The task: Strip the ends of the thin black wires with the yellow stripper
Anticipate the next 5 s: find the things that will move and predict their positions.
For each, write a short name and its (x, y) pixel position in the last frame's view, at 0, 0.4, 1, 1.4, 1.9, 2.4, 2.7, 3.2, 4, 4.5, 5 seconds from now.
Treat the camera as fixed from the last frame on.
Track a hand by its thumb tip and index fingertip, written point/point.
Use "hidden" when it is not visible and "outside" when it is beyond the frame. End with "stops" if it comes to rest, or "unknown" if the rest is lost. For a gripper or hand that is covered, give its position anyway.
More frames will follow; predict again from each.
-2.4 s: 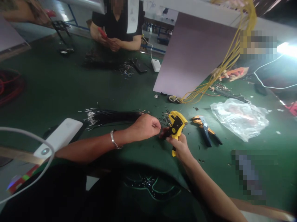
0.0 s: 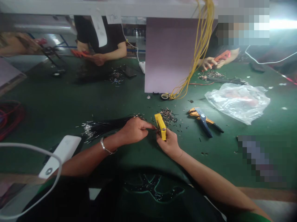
yellow wire stripper: (161, 126) (159, 126) (164, 124) (166, 123) (169, 124) (165, 128) (164, 130) (164, 132) (167, 130) (170, 127) (162, 134)
thin black wire: hidden hidden (154, 128) (154, 126) (151, 121) (147, 119) (148, 121) (148, 122) (142, 117) (145, 114) (136, 108)
right hand: (158, 136)/(158, 137) (157, 135)/(160, 137) (158, 132)/(161, 135) (158, 130)/(161, 131) (161, 134)/(162, 131) (163, 144)/(158, 138) (163, 147)/(157, 141) (161, 147)/(157, 144) (161, 144)/(161, 143) (163, 141)/(163, 140) (157, 150)/(157, 147)

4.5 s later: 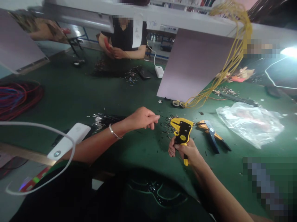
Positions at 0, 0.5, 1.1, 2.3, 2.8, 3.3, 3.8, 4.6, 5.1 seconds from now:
yellow wire stripper: (183, 134) (173, 139) (162, 146) (166, 139) (182, 134) (174, 138) (173, 141) (171, 143) (171, 144)
thin black wire: (160, 117) (153, 108) (157, 107) (160, 109) (144, 99) (144, 99) (149, 105) (153, 109) (153, 111)
left hand: (159, 116)/(156, 124) (155, 108)/(158, 108) (159, 114)/(157, 117) (158, 120)/(161, 122) (144, 101)/(145, 102) (148, 105)/(149, 104) (152, 110)/(152, 108) (154, 114)/(155, 111) (154, 115)/(155, 113)
right hand: (174, 146)/(173, 145) (165, 154)/(165, 151) (166, 155)/(167, 152) (163, 152)/(162, 150) (177, 150)/(174, 144) (169, 156)/(163, 147) (168, 160)/(161, 152) (164, 163)/(161, 156) (163, 161)/(162, 158)

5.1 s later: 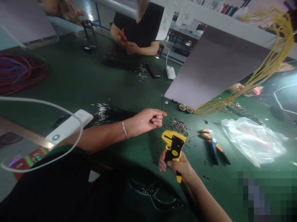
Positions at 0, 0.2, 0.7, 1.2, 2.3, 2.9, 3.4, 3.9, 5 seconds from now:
yellow wire stripper: (175, 147) (176, 147) (172, 149) (164, 154) (162, 155) (159, 156) (158, 158) (157, 161) (166, 158)
thin black wire: (162, 110) (162, 111) (163, 111) (168, 112) (168, 107) (172, 116) (174, 121) (174, 121) (172, 118)
left hand: (163, 115)/(164, 113) (163, 116)/(164, 114) (164, 117)/(166, 117) (167, 120)/(169, 121) (168, 114)/(167, 117) (169, 125)/(171, 126) (172, 129)/(171, 133) (172, 129)/(172, 133) (170, 125)/(169, 128)
right hand: (165, 163)/(164, 160) (166, 162)/(165, 160) (162, 160)/(164, 160) (165, 162)/(167, 164) (166, 160)/(164, 155) (163, 159)/(162, 152) (164, 161)/(162, 154) (164, 162)/(162, 159) (164, 171)/(162, 169)

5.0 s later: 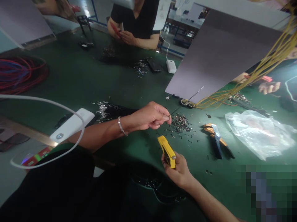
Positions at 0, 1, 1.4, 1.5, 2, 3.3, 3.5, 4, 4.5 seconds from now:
yellow wire stripper: (168, 153) (176, 145) (173, 147) (174, 146) (174, 145) (173, 147) (171, 146) stops
thin black wire: (173, 113) (171, 111) (170, 110) (169, 110) (169, 109) (169, 110) (169, 109) (168, 109) (166, 110)
left hand: (170, 120)/(170, 123) (168, 119)/(168, 120) (167, 117)/(167, 118) stops
right hand: (165, 166)/(164, 164) (169, 165)/(167, 159) (169, 165)/(168, 160) (171, 166)/(169, 160) (172, 166)/(169, 160) (166, 162)/(166, 159) (165, 162)/(165, 159) (165, 163)/(165, 159) (169, 166)/(166, 160)

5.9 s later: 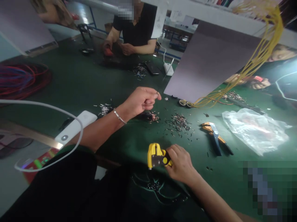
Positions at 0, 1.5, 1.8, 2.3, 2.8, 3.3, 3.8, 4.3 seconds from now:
yellow wire stripper: (159, 157) (194, 136) (195, 133) (194, 131) (192, 130) (181, 140) stops
thin black wire: (160, 89) (175, 112) (173, 114) (173, 116) (164, 110) (159, 102) (159, 109) (160, 111)
left hand: (160, 102)/(161, 103) (176, 118)/(180, 121) (181, 125)/(183, 124) (175, 138)/(175, 136) (171, 129)/(169, 125) (164, 120)/(165, 117) (166, 124)/(167, 122) (166, 126)/(168, 124)
right hand: (168, 159)/(165, 154) (176, 149)/(178, 144) (179, 146)/(179, 140) (178, 145)/(179, 138) (178, 144)/(177, 137) (175, 159)/(171, 150) (175, 160)/(169, 152) (173, 158)/(170, 155)

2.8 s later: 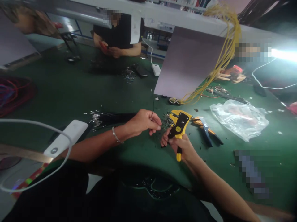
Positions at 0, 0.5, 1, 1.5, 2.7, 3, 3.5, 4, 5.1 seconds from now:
yellow wire stripper: (180, 127) (172, 138) (171, 139) (172, 139) (171, 141) (168, 142) (175, 138) (176, 132) (173, 131)
thin black wire: (153, 111) (146, 104) (148, 111) (148, 112) (150, 114) (150, 113) (149, 109) (152, 108) (148, 108)
left hand: (161, 129)/(159, 125) (153, 121)/(154, 118) (155, 124)/(156, 122) (156, 126)/(157, 124) (156, 128)/(157, 126) (156, 127)/(156, 125) (155, 124)/(154, 122) (158, 126)/(156, 123) (163, 123)/(161, 122)
right hand: (168, 142)/(168, 136) (167, 157)/(163, 148) (167, 158)/(162, 151) (166, 156)/(162, 153) (162, 154)/(162, 153) (159, 153)/(161, 152) (165, 149)/(165, 147) (167, 141)/(167, 137) (166, 144)/(162, 136)

